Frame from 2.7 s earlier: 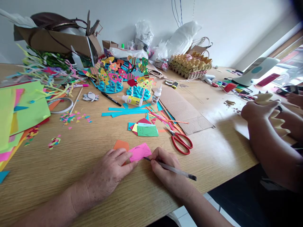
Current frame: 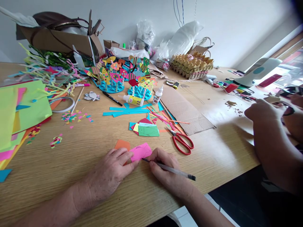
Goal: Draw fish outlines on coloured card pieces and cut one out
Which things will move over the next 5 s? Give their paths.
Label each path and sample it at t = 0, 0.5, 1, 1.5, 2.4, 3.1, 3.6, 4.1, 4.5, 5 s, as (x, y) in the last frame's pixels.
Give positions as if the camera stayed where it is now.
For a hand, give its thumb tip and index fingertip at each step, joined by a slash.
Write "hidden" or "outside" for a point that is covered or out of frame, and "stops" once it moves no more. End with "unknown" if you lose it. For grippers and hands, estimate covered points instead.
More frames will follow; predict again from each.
grey ballpoint pen with black ends: (169, 168) (170, 168) (170, 168) (170, 167) (170, 167) (172, 167) (168, 162) (160, 161) stops
right hand: (154, 163)/(153, 166) (155, 163)/(153, 166) (155, 162)/(154, 166) (155, 162)/(154, 165) (156, 162)/(155, 165) (157, 161)/(156, 163) (151, 157)/(149, 160) (146, 156)/(145, 158) (145, 156)/(144, 158) (147, 158)/(146, 160)

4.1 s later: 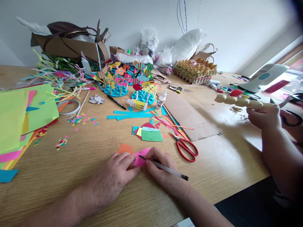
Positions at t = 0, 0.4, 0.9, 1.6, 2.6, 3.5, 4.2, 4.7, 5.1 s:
left hand: (133, 169)/(142, 167) (132, 171)/(143, 167) (131, 170)/(141, 168) (131, 168)/(136, 172) stops
right hand: (150, 162)/(148, 164) (149, 161)/(147, 163) (150, 163)/(150, 166) (153, 167)/(152, 168) (148, 161)/(147, 163) (151, 163)/(151, 167) (150, 163)/(151, 167) (153, 167)/(153, 169) (153, 166)/(153, 169)

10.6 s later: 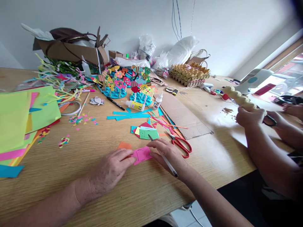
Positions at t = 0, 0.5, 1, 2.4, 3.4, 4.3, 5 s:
grey ballpoint pen with black ends: (164, 157) (154, 154) (161, 142) (157, 158) (149, 149) (159, 155) (156, 160)
small pink card piece: (142, 154) (141, 153) (149, 137) (148, 132) stops
small orange card piece: (125, 147) (120, 159) (121, 160) (135, 152) (138, 152) (136, 153) (135, 152)
left hand: (125, 161)/(137, 161) (116, 149)/(126, 144) (121, 150)/(130, 145) (129, 149)/(129, 141) (126, 163)/(134, 165) (127, 162)/(134, 163) (124, 165)/(136, 161)
right hand: (150, 151)/(146, 149) (150, 155)/(144, 150) (155, 141)/(153, 136) (149, 154)/(148, 148) (147, 141)/(142, 141) (148, 151)/(146, 151) (146, 155)/(143, 155)

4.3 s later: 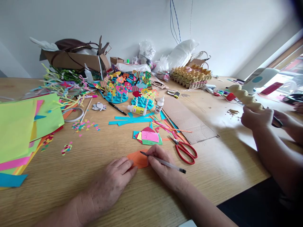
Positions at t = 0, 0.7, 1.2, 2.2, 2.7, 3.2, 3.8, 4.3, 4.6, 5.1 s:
grey ballpoint pen with black ends: (162, 161) (160, 167) (159, 167) (164, 169) (160, 166) (159, 166) (163, 167) (161, 166) (159, 165) (163, 167)
right hand: (151, 157)/(149, 158) (149, 161)/(146, 162) (148, 161)/(145, 162) (153, 167)/(150, 168) (149, 161)/(147, 162) (147, 161)/(145, 162) (151, 164)/(149, 167) (149, 161)/(148, 162) (148, 161)/(146, 162) (152, 165)/(149, 167)

